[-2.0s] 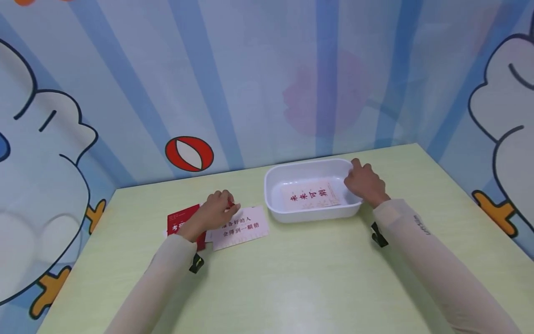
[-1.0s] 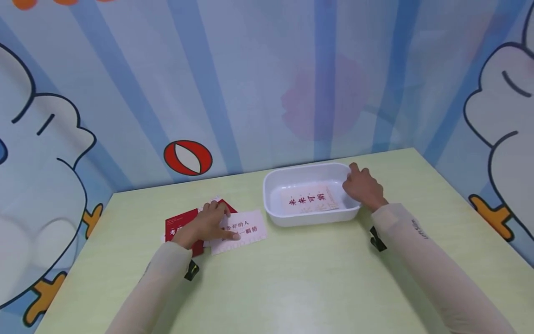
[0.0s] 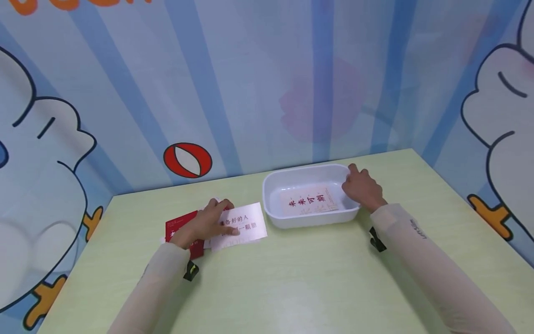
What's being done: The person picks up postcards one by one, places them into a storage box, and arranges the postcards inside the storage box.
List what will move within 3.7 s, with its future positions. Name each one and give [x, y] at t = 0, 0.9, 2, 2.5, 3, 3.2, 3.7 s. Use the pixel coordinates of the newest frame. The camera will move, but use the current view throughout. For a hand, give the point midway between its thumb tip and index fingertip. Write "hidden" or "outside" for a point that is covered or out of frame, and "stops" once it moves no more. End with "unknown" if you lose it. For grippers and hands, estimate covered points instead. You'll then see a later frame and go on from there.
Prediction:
pink postcard with two lines of text: [236, 225] [237, 218] [244, 207] [258, 204] [268, 202] [272, 199] [285, 193]
left hand: [237, 217] [237, 203] [239, 193] [250, 190] [259, 188] [261, 186] [272, 179]

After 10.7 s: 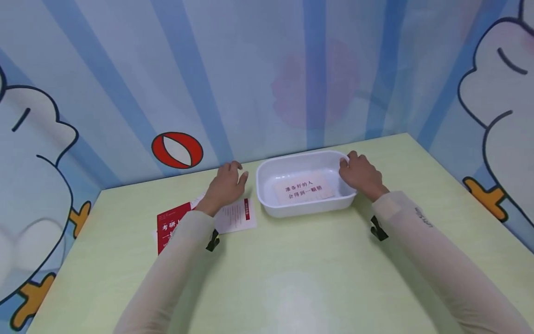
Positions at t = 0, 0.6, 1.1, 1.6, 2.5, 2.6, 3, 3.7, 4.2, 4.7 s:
white postcard with red stripe: [231, 216] [231, 216] [229, 216] [228, 216] [227, 214] [227, 214] [226, 211] [224, 206] [225, 199] [225, 193]
left hand: [246, 172] [243, 190] [240, 202] [238, 203] [238, 200] [238, 199] [233, 192] [227, 187] [225, 182] [223, 176]

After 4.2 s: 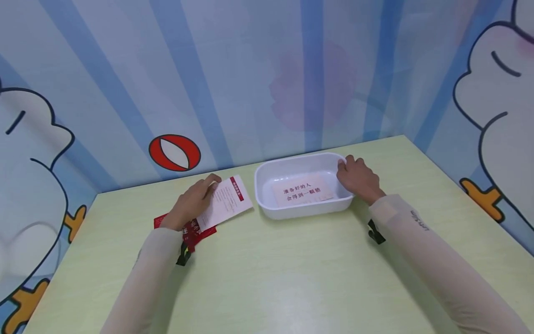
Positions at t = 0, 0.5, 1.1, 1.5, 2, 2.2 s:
white postcard with red stripe: [223, 202] [223, 196] [230, 191] [245, 183] [265, 180] [272, 181]
left hand: [223, 184] [221, 179] [229, 174] [240, 168] [256, 168] [262, 167]

